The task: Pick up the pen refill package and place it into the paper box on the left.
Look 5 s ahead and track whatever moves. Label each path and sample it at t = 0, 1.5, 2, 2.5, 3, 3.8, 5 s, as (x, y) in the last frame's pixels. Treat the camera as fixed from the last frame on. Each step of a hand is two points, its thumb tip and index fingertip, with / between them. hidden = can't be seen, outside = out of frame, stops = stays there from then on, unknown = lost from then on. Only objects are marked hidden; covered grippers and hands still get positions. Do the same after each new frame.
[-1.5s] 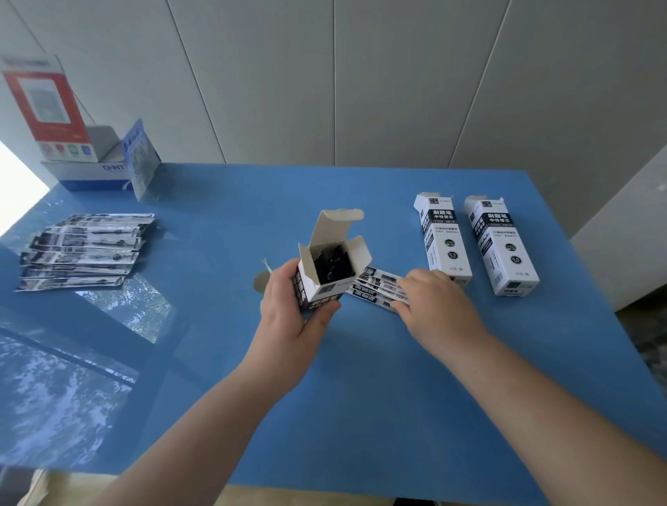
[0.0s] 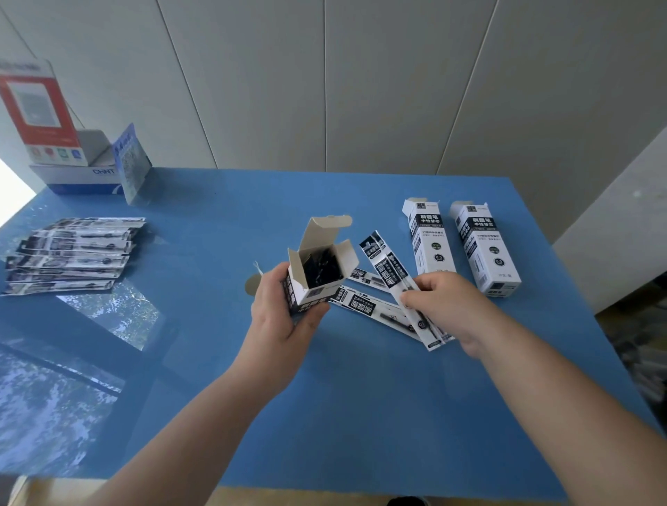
bunch of pen refill packets: (404, 290) (375, 230) (343, 255) (336, 266) hidden hidden hidden
bunch of pen refill packets: (377, 311) (377, 311) (377, 311) (377, 311) (377, 311) (375, 307) (436, 199)
right hand: (402, 296)/(404, 307) (325, 242)/(333, 246) (343, 245)/(346, 248) (321, 269)/(322, 270) (335, 257)/(337, 269) (379, 318)/(393, 321) (400, 214)/(405, 221)

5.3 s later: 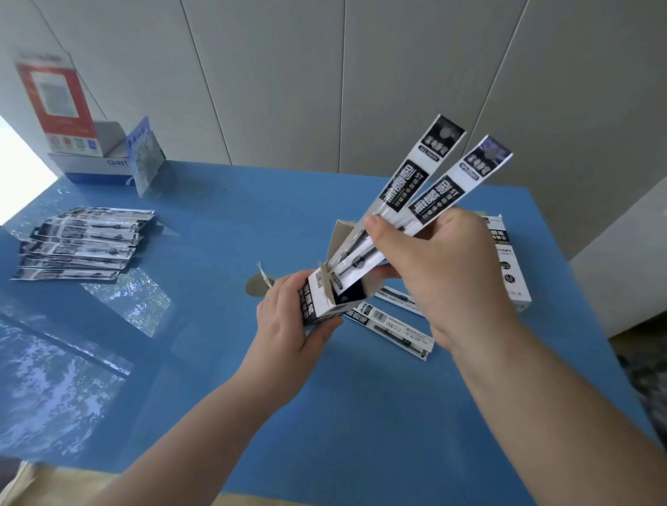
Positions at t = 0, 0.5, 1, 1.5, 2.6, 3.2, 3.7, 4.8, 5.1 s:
white and black pen refill box: (327, 293) (321, 290) (317, 288) (317, 288) (319, 282) (314, 279) (310, 276) (310, 282) (318, 286)
bunch of pen refill packets: (416, 209) (416, 206) (368, 232) (343, 256) hidden hidden hidden hidden hidden
bunch of pen refill packets: (390, 329) (390, 329) (390, 329) (390, 329) (390, 329) (376, 310) (372, 309) (400, 205) (376, 194)
left hand: (335, 317)/(321, 278) (330, 312)/(317, 275) (330, 310)/(311, 270) (329, 310)/(314, 271) (328, 307)/(312, 268) (324, 307)/(307, 266) (316, 305)/(304, 274) (323, 309)/(309, 265) (327, 312)/(311, 271)
right hand: (372, 220)/(374, 233) (374, 221)/(376, 233) (335, 250)/(335, 266) (340, 257)/(348, 264) (371, 234)/(371, 246) (395, 322)/(397, 329) (389, 316)/(385, 317) (379, 207)/(379, 220) (356, 200)/(361, 210)

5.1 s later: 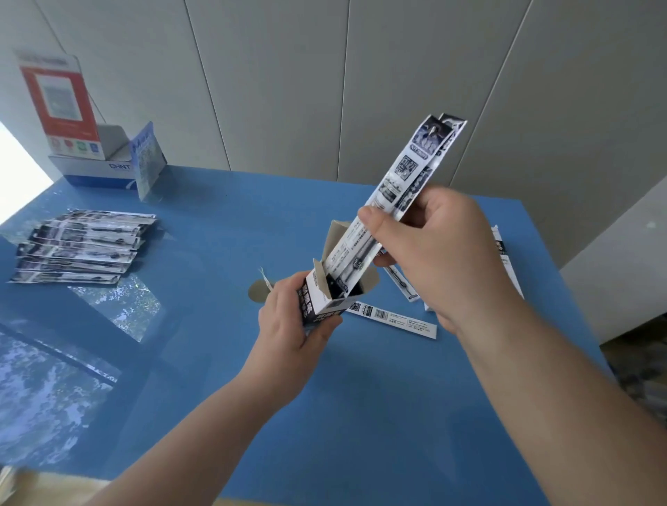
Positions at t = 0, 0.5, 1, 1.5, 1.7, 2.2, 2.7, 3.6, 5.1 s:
white and black pen refill box: (325, 292) (325, 290) (323, 291) (323, 292) (323, 293) (328, 294) (331, 298) (323, 287) (359, 318)
bunch of pen refill packets: (394, 206) (373, 226) (352, 251) (346, 268) (344, 269) (350, 278) hidden hidden hidden
left hand: (334, 318)/(319, 278) (334, 316)/(320, 275) (332, 317)/(317, 275) (336, 316)/(319, 278) (335, 317)/(320, 278) (339, 320)/(324, 279) (344, 320)/(329, 283) (328, 321)/(305, 270) (352, 312)/(362, 288)
right hand: (368, 210)/(372, 220) (332, 251)/(340, 260) (348, 243)/(378, 275) (333, 270)/(347, 285) (327, 276)/(339, 287) (341, 284)/(354, 287) (355, 286)/(353, 309) (362, 269)/(390, 275) (368, 310)/(367, 287)

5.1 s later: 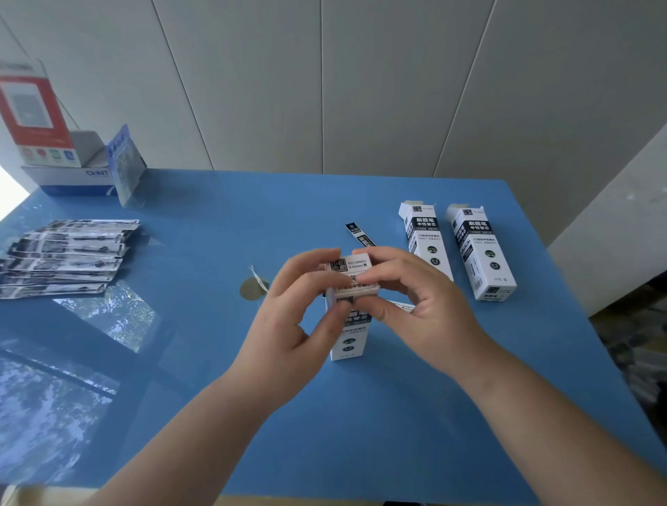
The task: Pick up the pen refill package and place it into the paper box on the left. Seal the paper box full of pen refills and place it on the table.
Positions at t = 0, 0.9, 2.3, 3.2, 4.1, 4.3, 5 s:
white and black pen refill box: (349, 305) (398, 184) stops
white and black pen refill box: (426, 242) (426, 242) (434, 242) (367, 278) (357, 296) (371, 290) (399, 282)
bunch of pen refill packets: (401, 306) (401, 306) (401, 306) (396, 302) (435, 283) (471, 277) (536, 177)
left hand: (342, 299)/(350, 275) (394, 189)/(392, 155) (450, 262)/(424, 255) (386, 327)/(360, 264) (370, 325)/(354, 288) (377, 320)/(363, 280) (404, 321)/(396, 271)
right hand: (358, 296)/(355, 274) (508, 294)/(511, 271) (524, 282)/(525, 262) (381, 310)/(391, 275) (434, 303)/(441, 306) (446, 283)/(458, 299) (441, 224)/(438, 220)

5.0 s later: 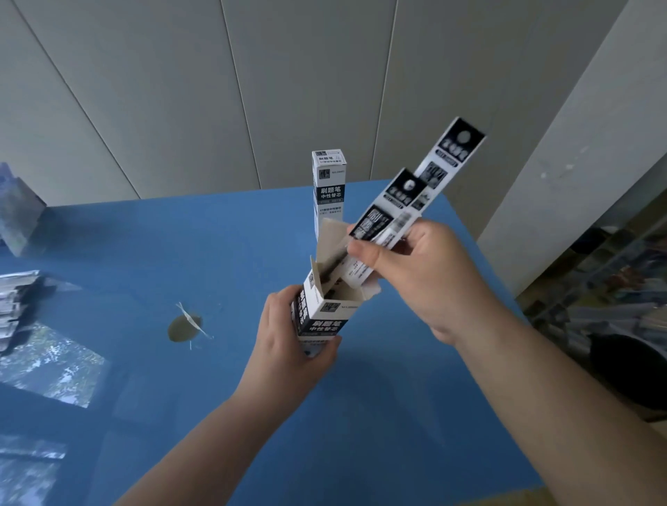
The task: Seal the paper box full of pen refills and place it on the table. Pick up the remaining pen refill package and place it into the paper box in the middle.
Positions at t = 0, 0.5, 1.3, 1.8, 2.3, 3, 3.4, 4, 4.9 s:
white and black pen refill box: (325, 305) (325, 288) (359, 249) (360, 266) stops
bunch of pen refill packets: (400, 207) (340, 272) hidden hidden hidden hidden hidden hidden hidden
left hand: (337, 342)/(315, 296) (342, 321)/(309, 279) (379, 290)/(349, 248) (283, 337)/(260, 292) (154, 420)/(120, 365) outside outside outside outside
right hand: (351, 244)/(348, 239) (348, 256)/(345, 235) (445, 312)/(443, 290) (404, 326)/(406, 297) (302, 354)/(303, 324) (122, 355)/(132, 328) (17, 342)/(38, 315) (11, 329)/(33, 306) (10, 334)/(32, 313)

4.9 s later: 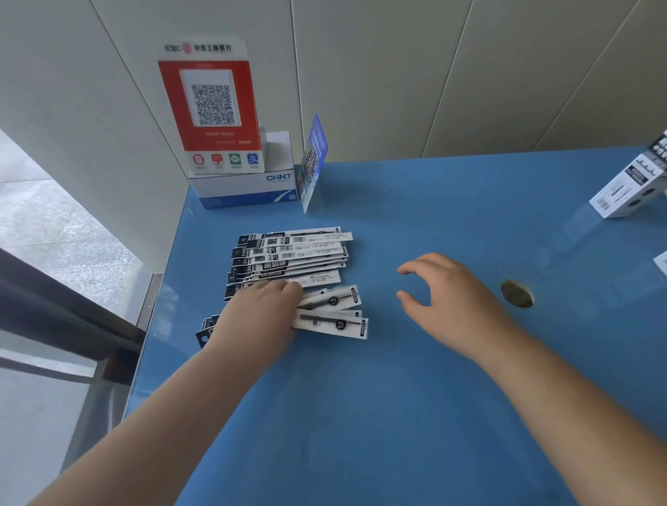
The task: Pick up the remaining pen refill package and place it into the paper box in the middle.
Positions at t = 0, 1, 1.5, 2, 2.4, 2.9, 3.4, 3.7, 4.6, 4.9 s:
bunch of pen refill packets: (292, 316) (274, 309) (278, 306) (272, 307) (275, 307) (284, 306) (353, 300) (457, 312) outside outside
bunch of pen refill packets: (289, 266) (289, 266) (289, 266) (289, 259) (297, 244) (336, 215) (505, 279) (629, 307) outside outside
left hand: (287, 319)/(291, 305) (253, 322)/(240, 319) (256, 319)/(246, 315) (251, 320)/(238, 318) (254, 320)/(240, 319) (260, 321)/(249, 322) (331, 313)/(325, 316) (438, 321)/(435, 323) outside outside
right hand: (400, 289)/(400, 270) (325, 258)/(317, 256) (321, 264)/(316, 261) (327, 255)/(322, 261) (331, 248)/(341, 259) (353, 242)/(359, 259) (490, 292)/(479, 301) (603, 324)/(590, 326) outside outside

